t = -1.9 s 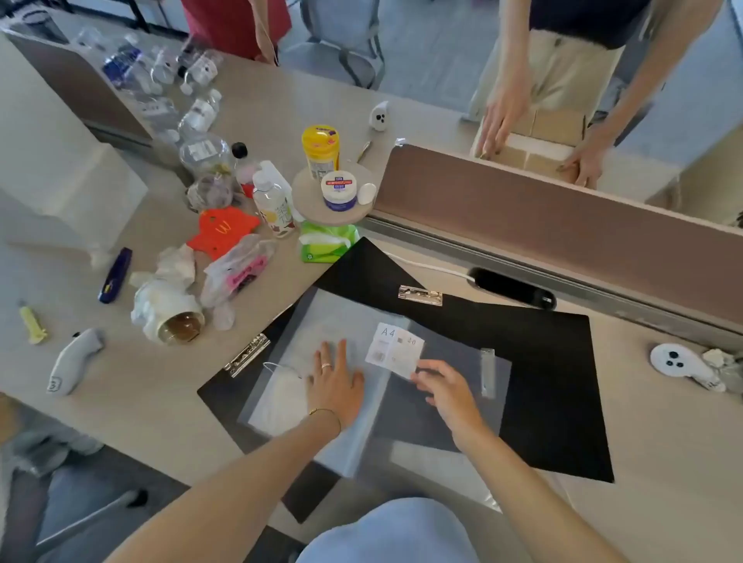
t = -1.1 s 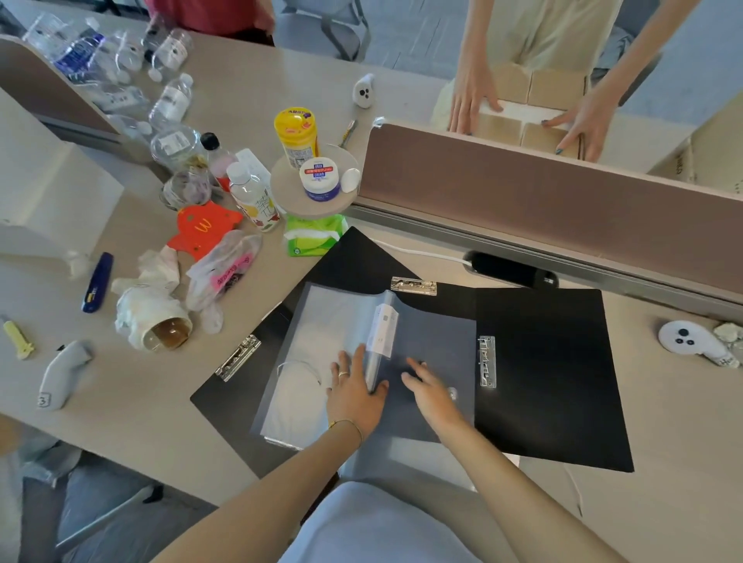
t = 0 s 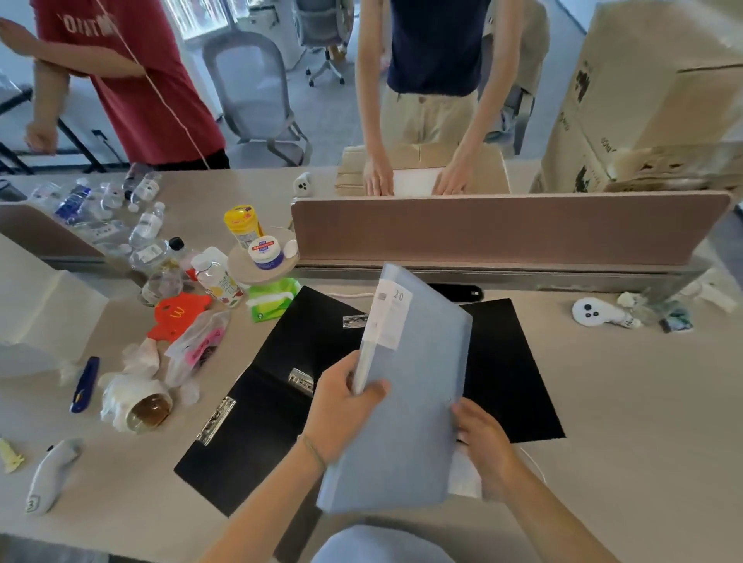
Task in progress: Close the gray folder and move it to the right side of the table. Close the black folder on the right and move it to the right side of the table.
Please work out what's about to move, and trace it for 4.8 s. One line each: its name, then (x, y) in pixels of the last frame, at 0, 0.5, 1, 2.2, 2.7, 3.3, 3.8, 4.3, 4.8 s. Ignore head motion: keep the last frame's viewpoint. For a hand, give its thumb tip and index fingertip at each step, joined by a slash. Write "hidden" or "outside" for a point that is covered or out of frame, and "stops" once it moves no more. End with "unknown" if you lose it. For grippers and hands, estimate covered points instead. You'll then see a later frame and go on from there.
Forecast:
gray translucent folder with label: (404, 395) (557, 411) (652, 451) (679, 437) stops
black folder with metal clips: (493, 371) (493, 371) (493, 371) (493, 371) (493, 371) (387, 351) (378, 346) (428, 353) (494, 358)
left hand: (385, 381)/(388, 364) (525, 394)/(498, 352) (628, 459)/(617, 397) (560, 401)/(557, 364) (406, 410)/(400, 373) (326, 404)/(316, 380) (321, 361)/(318, 346) (417, 346)/(415, 327) (433, 386)/(431, 372)
right hand: (450, 408)/(441, 404) (625, 437)/(665, 401) (737, 481)/outside (611, 398)/(618, 360) (467, 390)/(468, 356) (413, 404)/(414, 377) (403, 399)/(401, 372) (430, 331)/(415, 307) (543, 360)/(524, 339)

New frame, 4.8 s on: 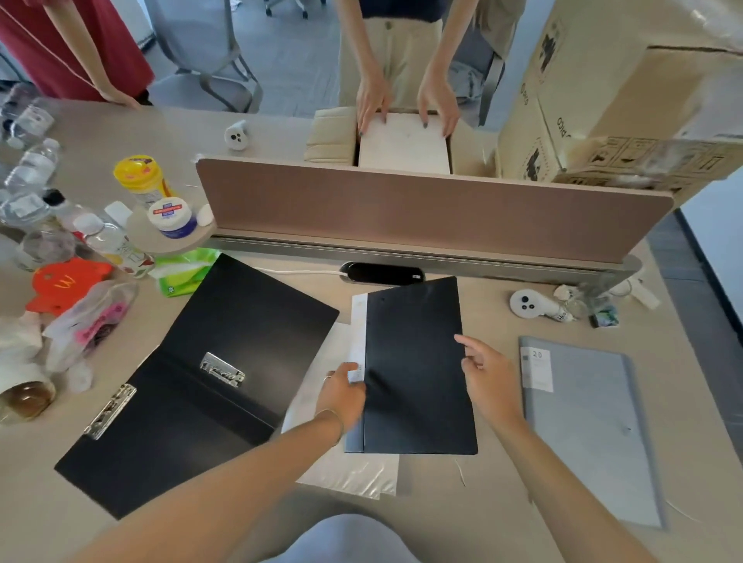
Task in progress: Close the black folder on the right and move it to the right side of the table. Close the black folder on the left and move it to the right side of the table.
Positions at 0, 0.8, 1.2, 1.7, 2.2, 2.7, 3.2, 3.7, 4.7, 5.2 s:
black folder with metal clips: (409, 371) (411, 378) (418, 375) (518, 409) (585, 438) (583, 432) (580, 431) (574, 405) stops
black folder with metal clips: (211, 389) (211, 389) (211, 389) (211, 389) (211, 389) (211, 389) (211, 389) (211, 389) (211, 389) (229, 386)
left hand: (357, 380)/(358, 364) (370, 364)/(363, 361) (376, 373)/(371, 358) (473, 393)/(463, 378) (549, 435)/(540, 430) (546, 430)/(541, 417) (542, 425)/(531, 405) (514, 399)/(516, 365) (178, 413)/(171, 382) (124, 486)/(113, 466)
right hand: (470, 360)/(455, 336) (453, 391)/(457, 362) (467, 390)/(475, 364) (570, 426)/(609, 401) (642, 454)/(677, 432) (641, 448)/(664, 428) (633, 444)/(646, 427) (567, 413)/(581, 385) (277, 408)/(276, 376) (233, 448)/(224, 406)

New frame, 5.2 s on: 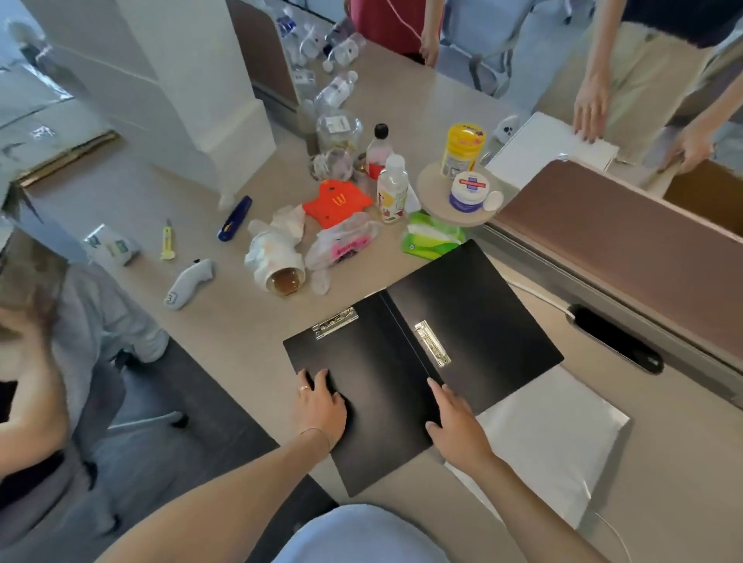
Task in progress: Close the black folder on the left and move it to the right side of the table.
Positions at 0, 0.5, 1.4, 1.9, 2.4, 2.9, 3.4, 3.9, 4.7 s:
black folder with metal clips: (414, 354) (409, 357) (412, 360) (409, 370) (453, 369) (463, 371) (456, 380) (471, 380) (606, 464)
left hand: (334, 393)/(326, 370) (319, 379)/(309, 361) (294, 361)/(288, 356) (328, 313)/(323, 302) (434, 342)/(435, 325) (413, 371)/(419, 351) (407, 354)/(405, 339) (446, 349)/(438, 340) (611, 437)/(612, 411)
right hand: (427, 420)/(430, 378) (411, 422)/(412, 379) (419, 431)/(415, 389) (394, 410)/(390, 367) (447, 356)/(452, 314) (530, 377)/(524, 348) (506, 386)/(511, 359) (518, 385)/(523, 364) (728, 529)/outside

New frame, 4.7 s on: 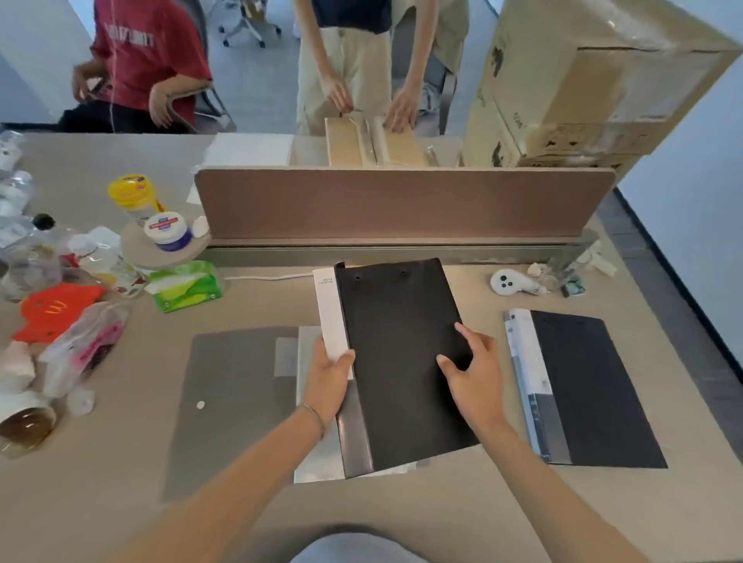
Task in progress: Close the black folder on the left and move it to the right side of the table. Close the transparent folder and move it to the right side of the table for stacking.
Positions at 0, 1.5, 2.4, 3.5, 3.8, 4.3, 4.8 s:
black folder with metal clips: (397, 366) (553, 401) (582, 375) stops
transparent folder with clear sleeves: (296, 406) (296, 406) (296, 406) (257, 401) (249, 404) (249, 405) (219, 413)
left hand: (350, 352)/(345, 332) (544, 372)/(529, 359) (444, 371)/(443, 334) (177, 458)/(169, 430) (177, 457)/(173, 430) (160, 449)/(170, 423) (212, 426)/(219, 399)
right hand: (441, 356)/(457, 324) (635, 395)/(636, 373) (488, 382)/(481, 346) (266, 434)/(250, 410) (260, 438)/(250, 413) (257, 431)/(246, 404) (213, 386)/(198, 370)

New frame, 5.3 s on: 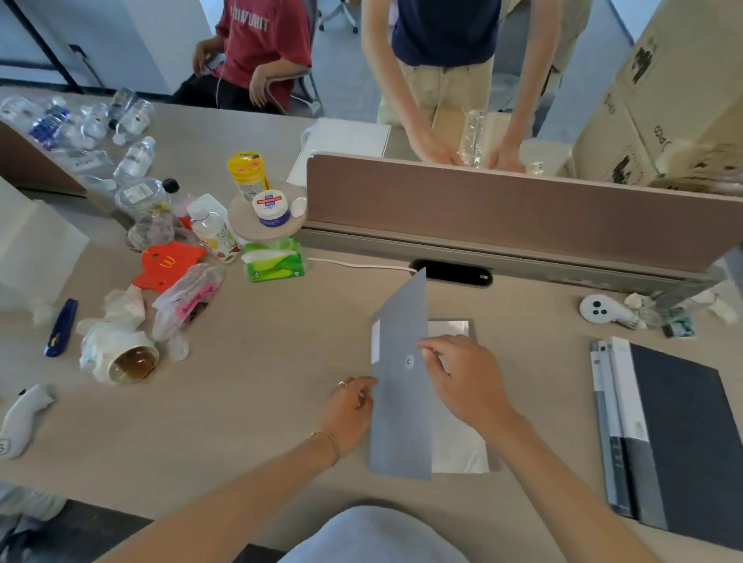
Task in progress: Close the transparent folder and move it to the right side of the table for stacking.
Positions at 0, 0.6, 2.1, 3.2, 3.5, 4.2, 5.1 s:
gray translucent folder with label: (604, 424) (604, 424) hidden hidden hidden (613, 473) (644, 371)
black folder with metal clips: (615, 424) (615, 424) hidden hidden hidden (629, 478) (668, 393)
black folder with metal clips: (685, 441) (685, 441) (685, 441) (685, 441) (685, 441) (660, 551) (616, 407)
transparent folder with clear sleeves: (418, 389) (423, 396) (614, 425) (622, 446) (618, 450) (632, 456) (589, 429)
left hand: (362, 398)/(379, 387) (381, 397)/(389, 381) (596, 402)/(586, 387) (641, 423)/(615, 381) (650, 406)/(600, 383) (680, 411)/(645, 387) (596, 423)/(611, 423)
right hand: (430, 350)/(419, 351) (487, 411)/(499, 376) (741, 474)/outside outside outside outside (726, 462)/(737, 444)

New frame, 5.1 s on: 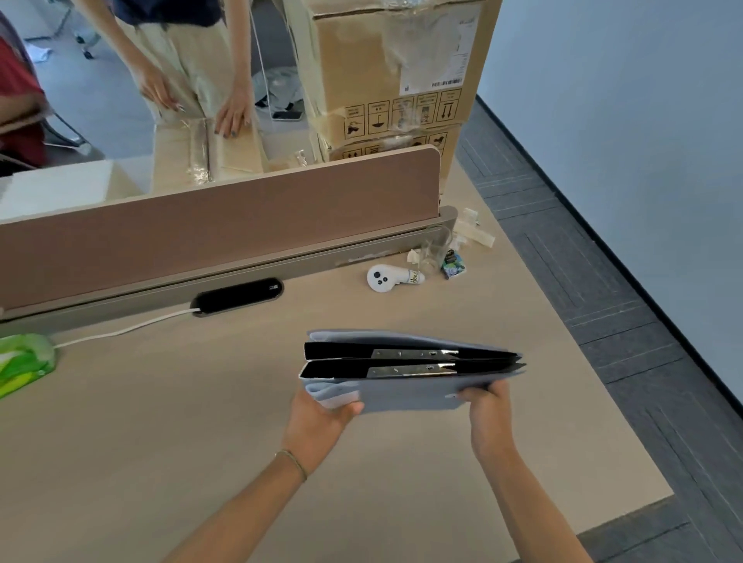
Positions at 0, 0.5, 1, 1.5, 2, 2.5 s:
transparent folder with clear sleeves: (404, 395) (375, 374) (225, 433) (37, 486) outside (1, 481)
left hand: (358, 408)/(359, 408) (330, 373)/(313, 345) (181, 415)/(166, 403) outside outside outside
right hand: (458, 396)/(460, 375) (434, 373)/(429, 348) (262, 419)/(278, 385) (93, 456)/(113, 422) (46, 457)/(69, 427) (39, 448)/(68, 420)

